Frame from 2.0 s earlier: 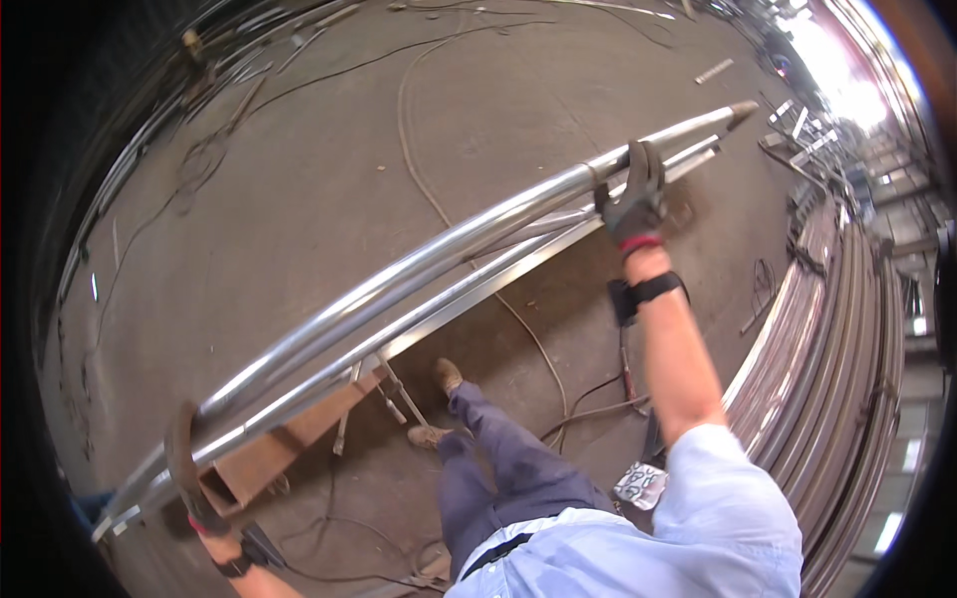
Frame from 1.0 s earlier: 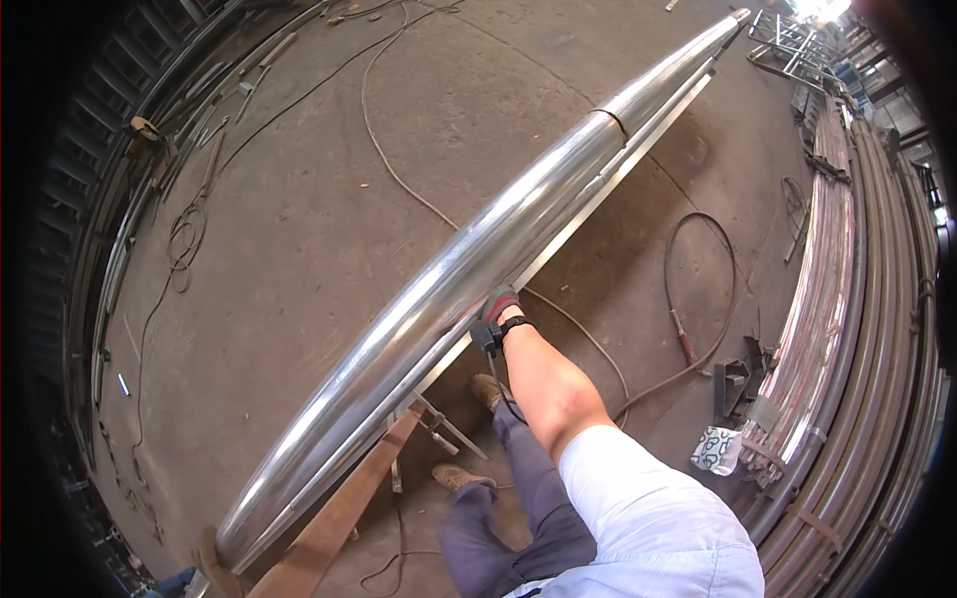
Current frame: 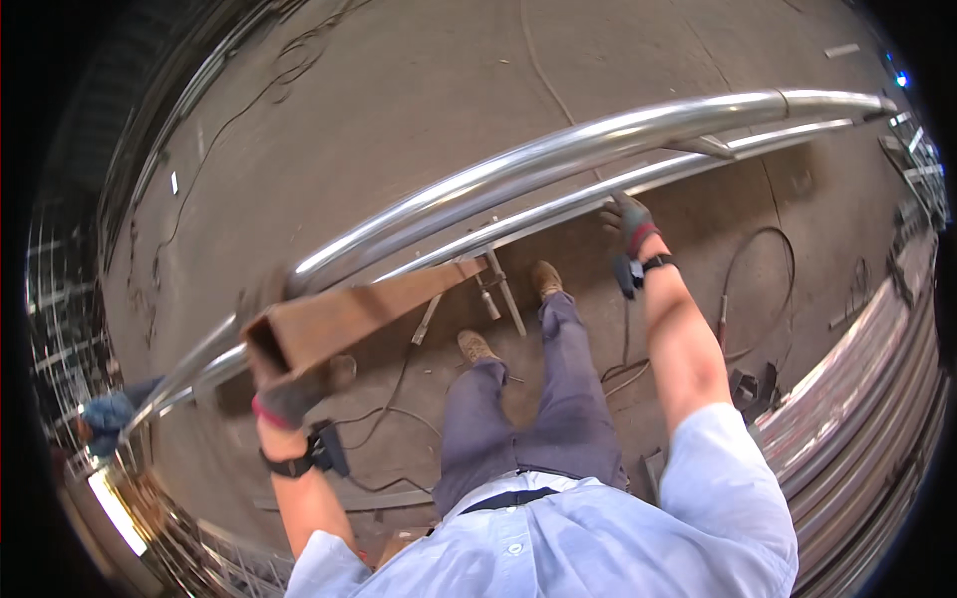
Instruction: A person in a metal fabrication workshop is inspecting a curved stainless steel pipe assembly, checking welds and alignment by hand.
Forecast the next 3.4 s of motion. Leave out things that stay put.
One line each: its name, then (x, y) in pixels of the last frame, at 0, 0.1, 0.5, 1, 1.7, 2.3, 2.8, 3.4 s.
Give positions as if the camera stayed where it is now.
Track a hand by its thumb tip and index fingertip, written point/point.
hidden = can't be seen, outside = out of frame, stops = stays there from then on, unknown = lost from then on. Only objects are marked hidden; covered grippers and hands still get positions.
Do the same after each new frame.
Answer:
curved stainless steel pipe assembly: (441, 202) (447, 200) (366, 243) (294, 293) (303, 284) (302, 284) (302, 285) (318, 187)
left hand: (327, 367)/(305, 340) (395, 311)/(352, 256) (417, 288)/(362, 222) (397, 272)/(371, 215) (413, 278)/(377, 229) (406, 276)/(373, 225) (400, 281)/(362, 223) (468, 323)/(445, 310)
right hand: (613, 188)/(607, 193) (631, 206)/(628, 207) (517, 309)/(522, 256) (339, 332)/(307, 252) (407, 317)/(367, 204) (406, 314)/(361, 237) (415, 291)/(374, 225) (413, 332)/(389, 233)

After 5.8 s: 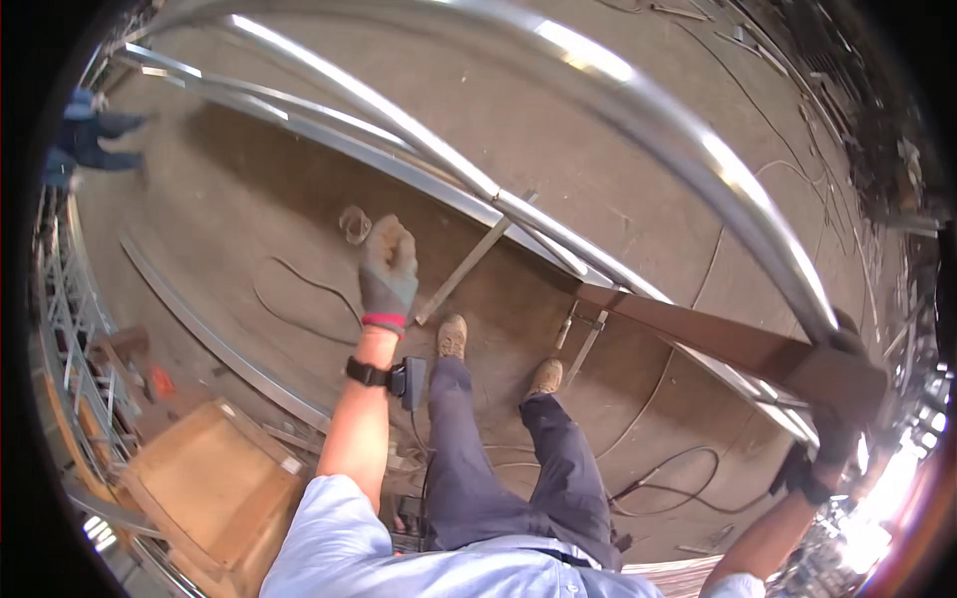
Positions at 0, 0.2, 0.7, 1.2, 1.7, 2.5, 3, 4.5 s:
curved stainless steel pipe assembly: (658, 120) (679, 173) (767, 257) (774, 261) (755, 245) (789, 294) (792, 300) (796, 298)
left hand: (413, 242)/(399, 226) (653, 248)/(631, 93) (734, 301)/(779, 232) (753, 311)/(781, 259) (752, 335)/(783, 260) (692, 297)/(728, 229) (694, 281)/(718, 239) (700, 303)/(725, 249)
right hand: (809, 380)/(834, 327) (788, 382)/(819, 317) (776, 348)/(800, 288) (773, 351)/(829, 274) (847, 353)/(840, 337) (853, 349)/(839, 346) stops

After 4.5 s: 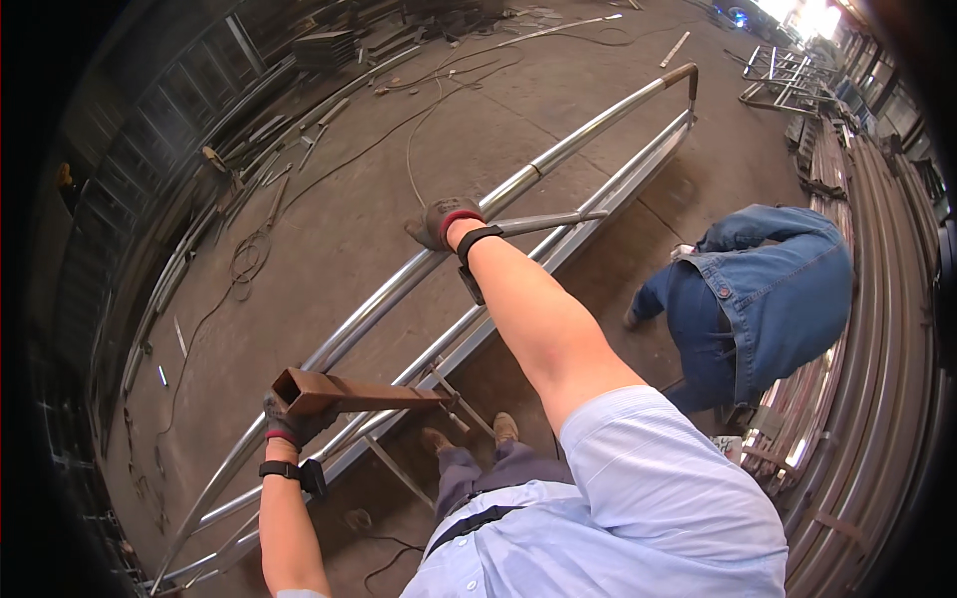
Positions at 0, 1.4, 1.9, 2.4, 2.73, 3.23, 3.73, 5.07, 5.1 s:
curved stainless steel pipe assembly: (347, 335) (345, 337) (334, 354) (338, 356) (343, 351) (323, 375) (310, 381) (324, 370) (324, 371)
left hand: (340, 411)/(320, 386) (340, 404)/(320, 377) (344, 408)/(317, 381) (343, 405)/(316, 376) (344, 404)/(311, 370) (338, 396)/(311, 368) (347, 389)/(313, 363) (344, 395)/(312, 367) (344, 396)/(312, 368)
right hand: (418, 223)/(435, 222) (466, 199)/(470, 195) (491, 184)/(497, 184) (496, 184)/(500, 180) (488, 186)/(505, 184) (496, 181)/(512, 182) (531, 174)/(530, 177) (481, 184)/(507, 186) (480, 185)/(506, 186)

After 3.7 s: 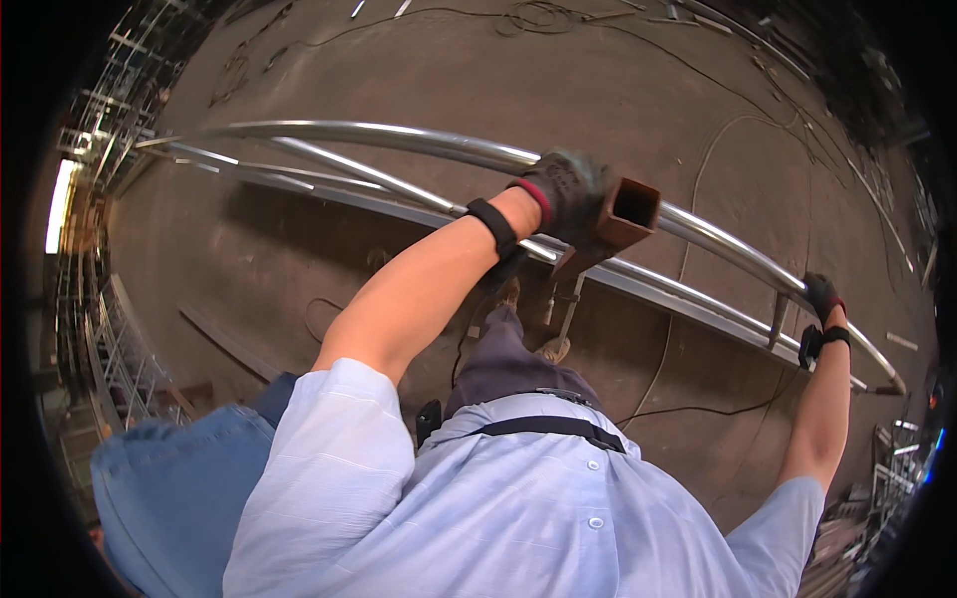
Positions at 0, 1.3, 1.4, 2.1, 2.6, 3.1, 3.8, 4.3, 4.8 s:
curved stainless steel pipe assembly: (531, 163) (570, 181) (570, 182) (562, 174) (567, 182) (608, 198) stops
left hand: (596, 232)/(596, 178) (581, 229)/(587, 176) (580, 228)/(585, 177) (570, 220)/(578, 174) (566, 223)/(575, 169) (561, 218)/(572, 173) (571, 236)/(575, 189) (563, 233)/(572, 190) (556, 231)/(567, 179)
right hand: (803, 284)/(800, 284) (796, 256)/(796, 275) (795, 255)/(795, 274) (791, 255)/(792, 268) (788, 256)/(790, 267) (785, 256)/(787, 263) (782, 268)/(782, 261) (788, 259)/(786, 265) (782, 251)/(782, 260)

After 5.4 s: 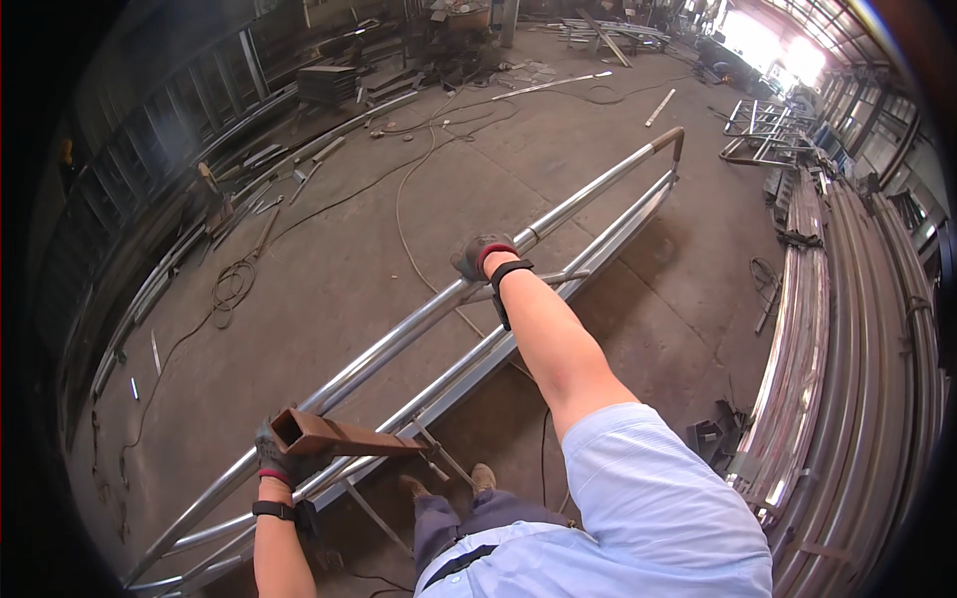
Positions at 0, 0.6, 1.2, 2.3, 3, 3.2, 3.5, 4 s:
curved stainless steel pipe assembly: (326, 396) (332, 392) (307, 418) (322, 408) (315, 417) (314, 414) (330, 402) (333, 393)
left hand: (320, 452)/(295, 420) (331, 444)/(306, 415) (332, 441)/(309, 417) (339, 440)/(309, 411) (341, 443)/(307, 406) (335, 441)/(307, 415) (330, 448)/(306, 423) (325, 450)/(299, 426)
right hand: (459, 259)/(472, 257) (476, 261)/(477, 254) (470, 254)/(482, 254) (476, 250)/(491, 252) (479, 260)/(479, 259) (470, 259)/(475, 257) (459, 265)/(470, 261) (462, 261)/(471, 259)

